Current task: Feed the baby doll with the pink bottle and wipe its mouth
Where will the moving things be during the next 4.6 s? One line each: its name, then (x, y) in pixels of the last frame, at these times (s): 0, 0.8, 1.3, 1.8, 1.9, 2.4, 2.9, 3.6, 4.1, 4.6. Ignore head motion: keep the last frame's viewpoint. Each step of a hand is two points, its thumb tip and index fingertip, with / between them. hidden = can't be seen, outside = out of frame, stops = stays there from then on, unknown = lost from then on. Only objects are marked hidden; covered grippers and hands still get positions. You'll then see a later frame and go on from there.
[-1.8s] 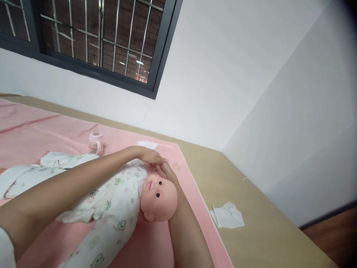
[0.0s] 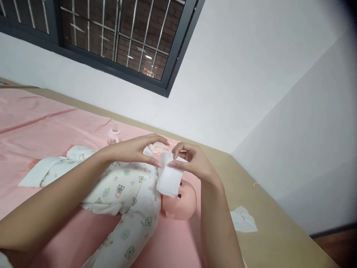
white tissue: (170, 176) (160, 177) (157, 183) (162, 195) (162, 196) (161, 196) (162, 194) (163, 192) (164, 189) (168, 195)
left hand: (161, 165)/(170, 145) (160, 167)/(162, 164) (170, 175)/(163, 173) (165, 184)/(158, 179) (167, 186)/(159, 182) (165, 184)/(158, 180) (163, 179)/(159, 179) (166, 176)/(164, 179) (169, 175)/(164, 176) (170, 185)/(165, 184)
right hand: (168, 166)/(176, 160) (178, 150)/(178, 143) (177, 151)/(177, 152) (175, 161)/(175, 162) stops

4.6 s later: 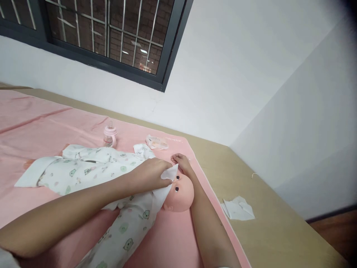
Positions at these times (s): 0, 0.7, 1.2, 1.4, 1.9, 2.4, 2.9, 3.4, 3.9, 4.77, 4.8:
white tissue: (165, 188) (163, 183) (161, 192) (159, 197) (159, 197) (159, 191) (160, 188) (161, 185) (162, 191) (162, 171) (161, 168)
left hand: (166, 179)/(161, 177) (166, 170)/(166, 174) (163, 179)/(173, 180) (161, 181)/(169, 181) (159, 180)/(167, 176) (159, 173)/(167, 167) (164, 170)/(172, 164) (164, 169)/(173, 164) (169, 175)/(175, 177) (166, 158)/(172, 151) (166, 156)/(171, 149)

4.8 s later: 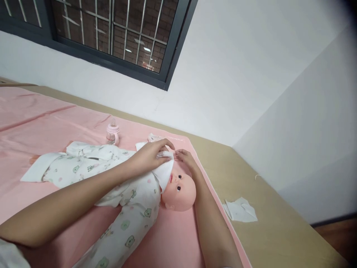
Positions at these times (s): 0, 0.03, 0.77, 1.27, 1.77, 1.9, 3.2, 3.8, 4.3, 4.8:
white tissue: (164, 170) (163, 167) (157, 155) (160, 149) (177, 154) (179, 158) (160, 140) stops
pink baby bottle: (113, 133) (113, 133) (113, 133) (113, 133) (112, 131) (112, 131) (114, 132) (136, 128) (153, 141) (152, 142)
clear bottle cap: hidden hidden hidden hidden hidden hidden (191, 154) (197, 146) (174, 138) (170, 141)
left hand: (169, 157)/(175, 151) (169, 155)/(174, 148) (160, 142)/(164, 139) (147, 127)/(147, 118) unknown
right hand: (176, 151)/(176, 153) (176, 150)/(176, 151) (163, 147)/(159, 141) (170, 140)/(172, 141) (181, 147)/(179, 144) (182, 149)/(178, 149) (189, 155)/(191, 151) (194, 146)/(202, 143) (172, 138)/(173, 130) (164, 142)/(168, 131)

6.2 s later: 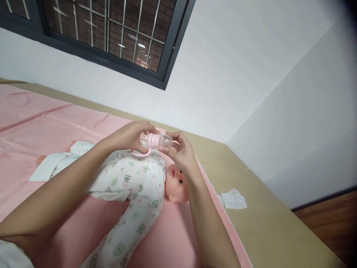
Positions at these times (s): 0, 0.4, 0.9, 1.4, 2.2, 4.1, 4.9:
pink baby bottle: (151, 141) (150, 141) (152, 140) (167, 137) (189, 154) stops
clear bottle cap: (166, 141) (166, 141) (166, 140) (186, 134) (197, 147) stops
left hand: (145, 147)/(155, 137) (145, 146)/(154, 137) (146, 146)/(155, 137) (155, 136)/(159, 111) (117, 144)/(120, 138) unknown
right hand: (158, 148)/(167, 137) (156, 147)/(167, 137) (156, 146)/(166, 136) (180, 136)/(186, 126) (194, 146)/(200, 141) unknown

